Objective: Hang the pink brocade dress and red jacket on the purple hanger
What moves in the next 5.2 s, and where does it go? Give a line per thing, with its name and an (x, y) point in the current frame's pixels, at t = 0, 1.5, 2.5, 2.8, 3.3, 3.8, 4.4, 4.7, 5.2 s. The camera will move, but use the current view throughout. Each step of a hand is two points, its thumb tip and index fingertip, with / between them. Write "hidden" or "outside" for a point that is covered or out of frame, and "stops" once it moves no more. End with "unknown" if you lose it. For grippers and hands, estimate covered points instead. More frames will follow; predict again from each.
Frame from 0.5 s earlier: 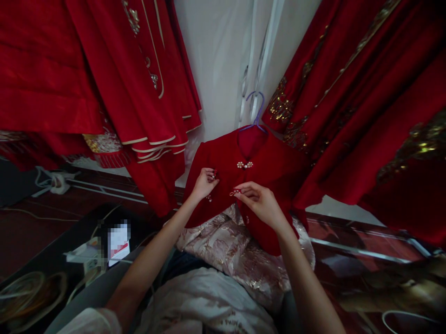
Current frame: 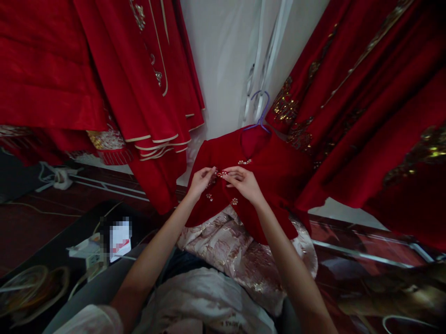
left hand: (216, 168)/(216, 172) (209, 198)/(214, 196) (219, 202)/(222, 200) (222, 205)/(224, 200) (224, 202)/(222, 198) (221, 201)/(222, 198) (225, 207)/(222, 204) (224, 204)/(222, 203) (221, 205)/(219, 199)
right hand: (224, 178)/(225, 173) (236, 205)/(237, 197) (221, 205)/(227, 198) (224, 200)/(227, 197) (227, 197)/(225, 196) (228, 197)/(224, 197) (227, 202)/(225, 201) (226, 202)/(224, 200) (252, 196)/(249, 190)

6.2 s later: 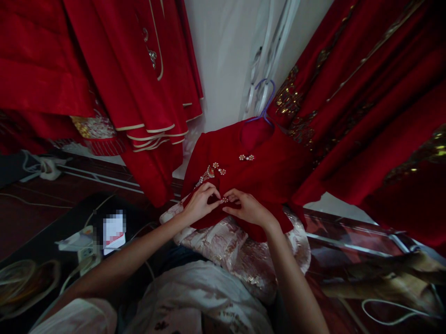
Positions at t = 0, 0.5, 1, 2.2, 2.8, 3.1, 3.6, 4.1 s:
red jacket: (244, 178) (245, 179) (246, 181) (254, 182) (257, 140) (252, 146) (319, 223) (319, 223)
pink brocade dress: (236, 249) (236, 249) (236, 249) (236, 249) (236, 249) (236, 249) (243, 223) (240, 224)
left hand: (221, 201)/(220, 199) (217, 175)/(222, 170) (222, 173)/(223, 173) (250, 153)/(251, 148) (202, 131)/(202, 128) unknown
right hand: (226, 209)/(224, 200) (236, 205)/(231, 206) (250, 198)/(244, 198) (263, 157)/(264, 144) (298, 142)/(307, 141) (308, 140)/(307, 155) (312, 154)/(309, 151) (307, 175)/(309, 181)

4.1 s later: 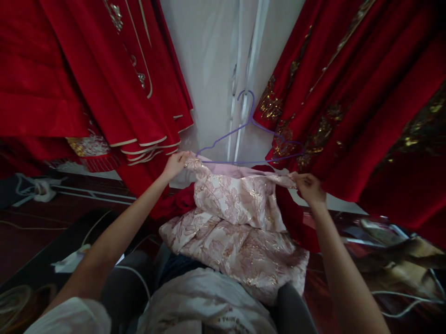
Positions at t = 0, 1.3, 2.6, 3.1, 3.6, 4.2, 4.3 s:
red jacket: (294, 215) (294, 215) (294, 215) (179, 201) (182, 202) (176, 176) (176, 176)
left hand: (189, 154)/(189, 161) (241, 184)/(240, 184) (186, 146)/(190, 153) (197, 174)/(197, 171) (196, 188)/(191, 187) (189, 126)/(183, 128) (194, 130)/(189, 133)
right hand: (294, 174)/(297, 179) (310, 166)/(303, 166) (288, 148)/(287, 148) (283, 151)/(281, 152) (284, 150)/(282, 153) unknown

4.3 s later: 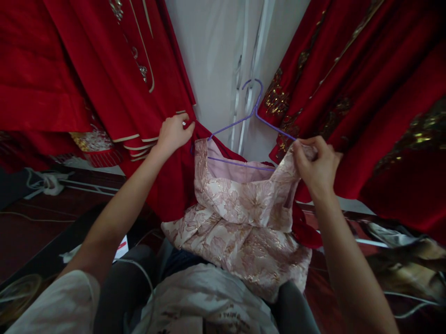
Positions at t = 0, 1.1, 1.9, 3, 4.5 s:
red jacket: (178, 172) (208, 168) (239, 145) (242, 148) (245, 144)
pink brocade dress: (240, 223) (241, 223) (242, 227) (239, 226) (236, 233)
purple hanger: (253, 128) (248, 128) (251, 117) stops
left hand: (197, 124)/(191, 128) (228, 141)/(225, 143) (227, 143)/(225, 145) (230, 148)/(226, 148) (215, 115)/(216, 118)
right hand: (295, 144)/(297, 145) (262, 121)/(254, 137) (299, 142)/(296, 136) (282, 156)/(287, 135) (297, 135)/(294, 142)

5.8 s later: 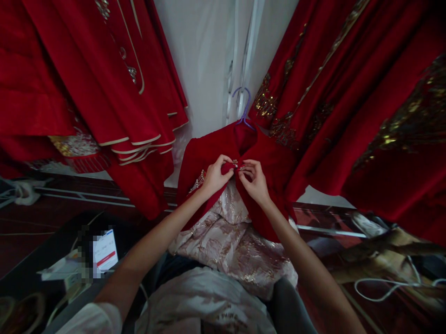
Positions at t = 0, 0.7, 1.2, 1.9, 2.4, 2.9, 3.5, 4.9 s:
red jacket: (238, 165) (240, 166) (240, 166) (240, 167) (240, 167) (240, 172) (239, 178) (236, 177)
left hand: (231, 170)/(232, 163) (239, 170)/(236, 170) (240, 171)/(237, 171) (241, 172)/(239, 173) (240, 172)/(243, 172) (230, 180)/(237, 185) (225, 183)/(225, 189) (213, 177)/(211, 173)
right hand: (240, 174)/(245, 163) (244, 167)/(242, 160) (244, 169)/(242, 160) (244, 169)/(242, 161) (240, 182)/(240, 162) (260, 180)/(256, 171) (226, 199)/(232, 188) (216, 174)/(214, 170)

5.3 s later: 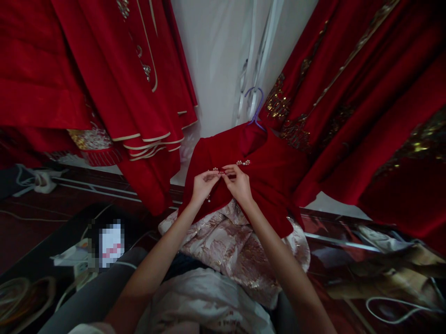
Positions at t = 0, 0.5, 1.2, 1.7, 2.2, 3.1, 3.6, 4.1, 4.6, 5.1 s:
left hand: (221, 176)/(219, 173) (220, 177)/(219, 174) (202, 207)/(217, 193) (206, 201)/(213, 198) (207, 200)/(210, 200) (218, 204)/(219, 202) stops
right hand: (225, 174)/(223, 169) (225, 174)/(223, 170) (239, 202)/(240, 195) (238, 201)/(238, 195) (247, 201)/(252, 197) (226, 204)/(226, 200) (223, 202)/(221, 199) stops

